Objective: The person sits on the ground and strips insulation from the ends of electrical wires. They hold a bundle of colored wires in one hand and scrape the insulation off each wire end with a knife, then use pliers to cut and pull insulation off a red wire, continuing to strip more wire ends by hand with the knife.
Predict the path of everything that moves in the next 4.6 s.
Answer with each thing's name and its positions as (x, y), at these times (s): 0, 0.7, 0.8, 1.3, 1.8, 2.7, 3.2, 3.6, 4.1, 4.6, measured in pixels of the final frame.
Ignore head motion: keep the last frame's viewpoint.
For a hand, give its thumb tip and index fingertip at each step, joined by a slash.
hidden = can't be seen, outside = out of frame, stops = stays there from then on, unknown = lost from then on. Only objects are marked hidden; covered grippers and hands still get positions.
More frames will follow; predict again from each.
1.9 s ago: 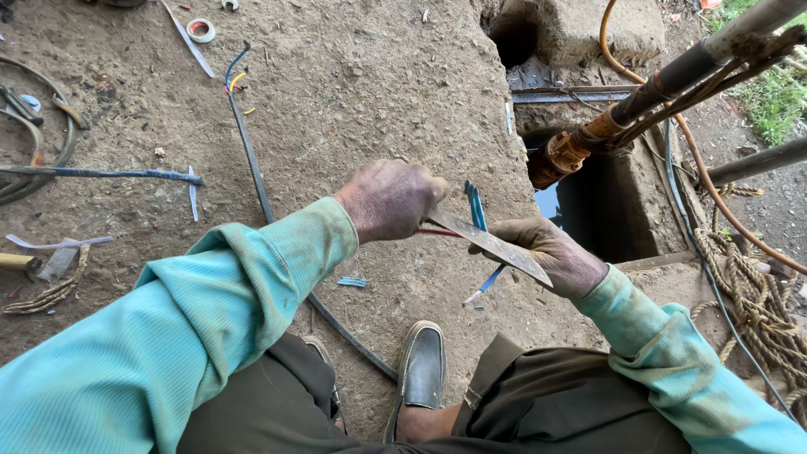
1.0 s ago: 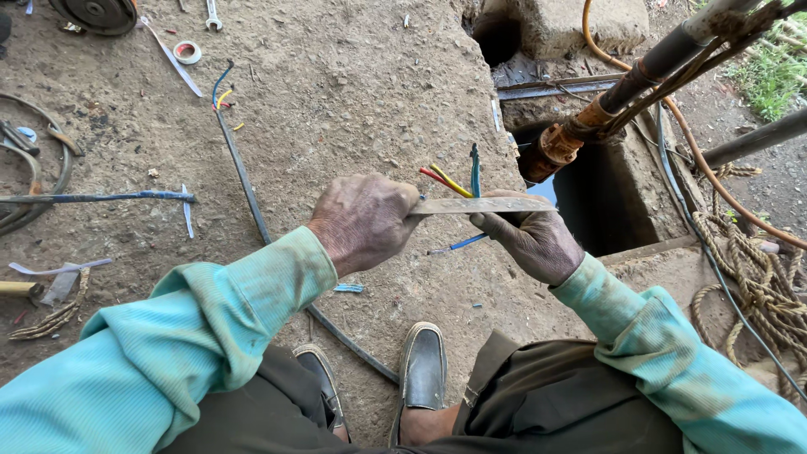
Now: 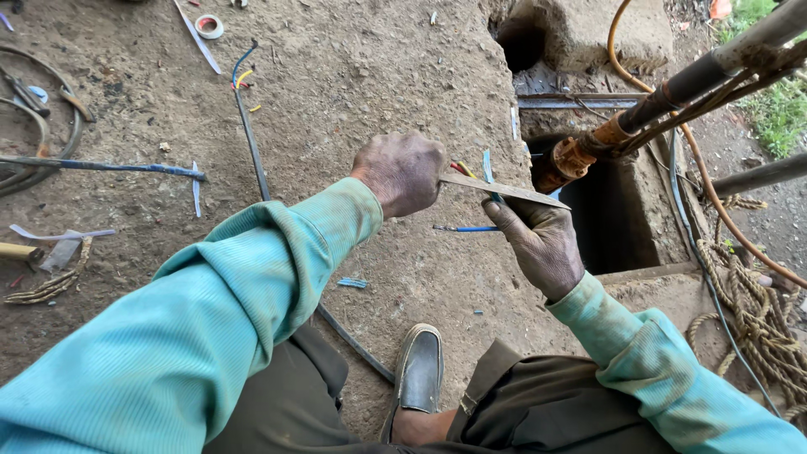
long metal knife: (492, 188) (435, 93) (463, 82) (474, 104) (488, 109) (513, 148) (488, 126) (470, 136) (499, 132) (374, 211)
flat cable with red, yellow and blue wires: (498, 204) (504, 210) (508, 212) (504, 225) (504, 242) (494, 254) (500, 263) (491, 250) (485, 286) (489, 276)
left hand: (425, 176)/(417, 180) (405, 149)/(395, 165) (432, 160)/(426, 167) (452, 180)/(455, 182) (456, 181)/(456, 187) (471, 203)/(468, 210) (459, 194)/(455, 201) (454, 185)/(451, 193) (460, 192)/(450, 202) (447, 178)/(442, 187)
right hand: (491, 207)/(484, 202) (496, 214)/(486, 203) (496, 215)/(486, 203) (497, 230)/(482, 208) (513, 200)/(485, 211) (471, 231)/(480, 252) (466, 278)/(454, 230) (478, 243)/(459, 222) (449, 287)/(446, 258) (451, 277)/(448, 235)

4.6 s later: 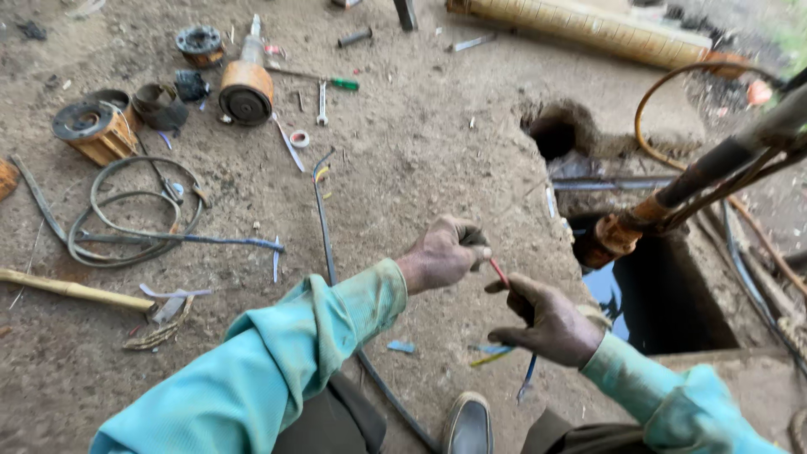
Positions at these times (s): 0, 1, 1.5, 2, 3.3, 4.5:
long metal knife: (426, 278) (303, 358) (297, 380) (297, 380) hidden hidden
teal-handled cutting pliers: hidden hidden outside (308, 444) (390, 230) (477, 239)
flat cable with red, yellow and blue wires: (530, 335) (527, 338) hidden hidden (524, 336) (513, 338)
left hand: (487, 249)/(483, 256) (306, 379)/(290, 374) outside outside/(291, 431) (401, 223)/(404, 250) (479, 271)/(474, 266)
right hand: (495, 336)/(490, 299) (504, 296)/(494, 303) unknown

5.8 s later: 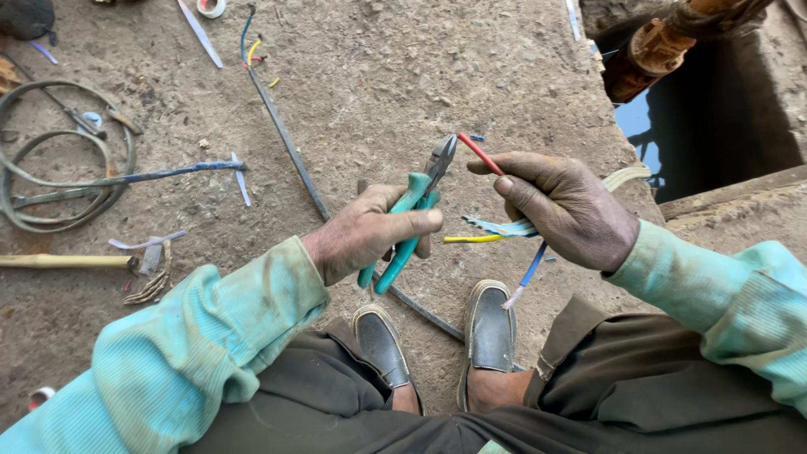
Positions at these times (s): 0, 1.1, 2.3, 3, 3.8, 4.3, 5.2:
teal-handled cutting pliers: (416, 202) (429, 193) (438, 193) (436, 192) (474, 159) (555, 113) (471, 193)
flat cable with red, yellow and blue wires: (535, 224) (537, 221) (537, 223) (539, 224) (581, 195) (699, 184) (579, 206)
left hand: (434, 215)/(433, 226) (420, 232)/(425, 209) (416, 231)/(442, 175) (423, 228)/(433, 198) (473, 167)/(469, 150) (552, 127)/(585, 45) (472, 229)/(459, 217)
right hand: (498, 184)/(472, 167) (502, 182)/(476, 167) (497, 187)/(476, 169) (499, 186)/(480, 167) (549, 150)/(526, 165) (645, 145)/(613, 186) (544, 171)/(526, 163)

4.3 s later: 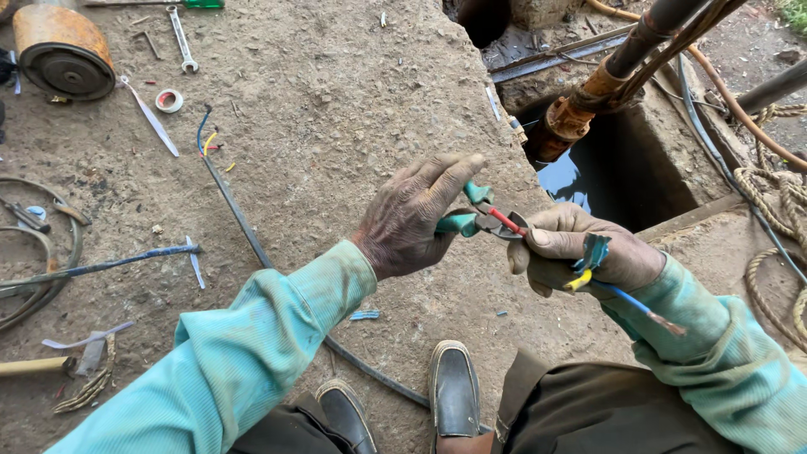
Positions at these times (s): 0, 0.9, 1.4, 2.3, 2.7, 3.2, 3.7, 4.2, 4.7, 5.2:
teal-handled cutting pliers: (467, 209) (418, 285) (413, 300) (431, 251) (431, 248) (419, 292) (416, 260) (444, 237) (439, 242) (412, 293)
flat cable with red, yellow and blue wires: (585, 262) (500, 282) (493, 297) (555, 266) (531, 251) (502, 290) (529, 265) (571, 266) (556, 252) (502, 289)
left hand: (468, 219)/(479, 160) (414, 309)/(402, 297) (414, 321)/(395, 319) (449, 253)/(449, 203) (450, 254)/(433, 254) (440, 307)/(414, 316) (423, 265)/(425, 248) (458, 230)/(461, 203) (451, 241)/(440, 233) (409, 312)/(404, 318)
right hand: (540, 233)/(523, 265) (466, 255)/(454, 247) (454, 268)/(452, 255) (503, 240)/(491, 271) (493, 223)/(479, 243) (464, 260)/(461, 250) (487, 239)/(474, 258) (519, 247)/(506, 282) (512, 221)/(492, 247) (463, 259)/(459, 249)

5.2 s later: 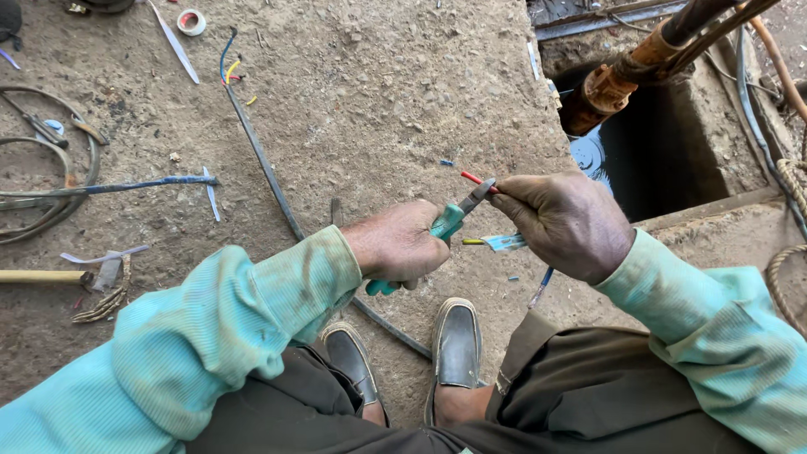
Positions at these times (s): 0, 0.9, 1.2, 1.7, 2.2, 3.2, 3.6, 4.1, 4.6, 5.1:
long metal knife: hidden hidden hidden hidden hidden (275, 299) (241, 234) (499, 157) (529, 164) (530, 150)
teal-handled cutting pliers: (444, 224) (476, 172) (471, 184) (435, 208) (289, 286) (298, 333) (298, 333) (298, 333) hidden hidden
flat cable with red, yellow and blue wires: (530, 238) (603, 217) (590, 212) (537, 224) (533, 235) (511, 246) (506, 242) (519, 224) (521, 220) (519, 209)
left hand: (430, 253)/(424, 258) (482, 178)/(490, 150) (464, 197)/(465, 179) (427, 233)/(444, 218) (296, 305)/(288, 297) (278, 330)/(264, 326) (233, 266)/(231, 262) (444, 191)/(423, 200) (472, 200)/(454, 199) (462, 183)/(444, 188)
right hand: (494, 203)/(490, 194) (558, 189)/(532, 226) (546, 174)/(520, 198) (509, 192)/(494, 194) (501, 202)/(487, 208) (481, 211)/(470, 218) (475, 204)/(459, 211) (496, 182)/(480, 189) (508, 185)/(500, 202) (493, 171)/(484, 180)

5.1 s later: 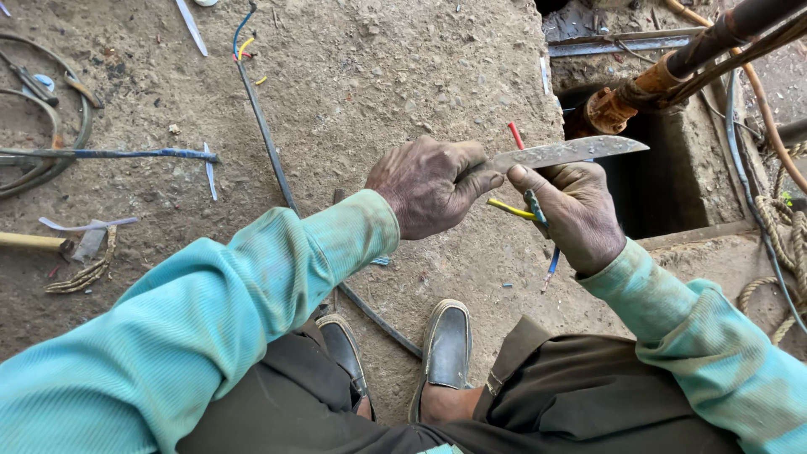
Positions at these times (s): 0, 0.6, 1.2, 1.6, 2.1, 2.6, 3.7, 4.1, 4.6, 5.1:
long metal knife: (555, 154) (518, 90) (592, 154) (585, 152) (576, 143) (548, 122) (577, 68) (560, 55) (622, 133) (498, 172)
flat cable with red, yellow and blue wires: (537, 212) (556, 202) (565, 209) (571, 212) (565, 202) (548, 175) (547, 220) (521, 226) (510, 282) (479, 308)
left hand: (483, 180)/(462, 185) (446, 147)/(440, 155) (514, 186)/(498, 181) (517, 181)/(498, 173) (510, 171)/(482, 167) (491, 151)/(467, 141) (524, 157)/(503, 165) (515, 158)/(511, 165) (521, 210)/(499, 224) (462, 223)/(446, 232)
right hand: (516, 171)/(504, 180) (544, 162)/(521, 160) (553, 175)/(536, 182) (549, 171)/(538, 181) (538, 161)/(533, 161) (522, 140)/(524, 147) (525, 180)/(509, 133) (502, 198)/(483, 174) (465, 271)/(475, 255) (472, 266)/(456, 249)

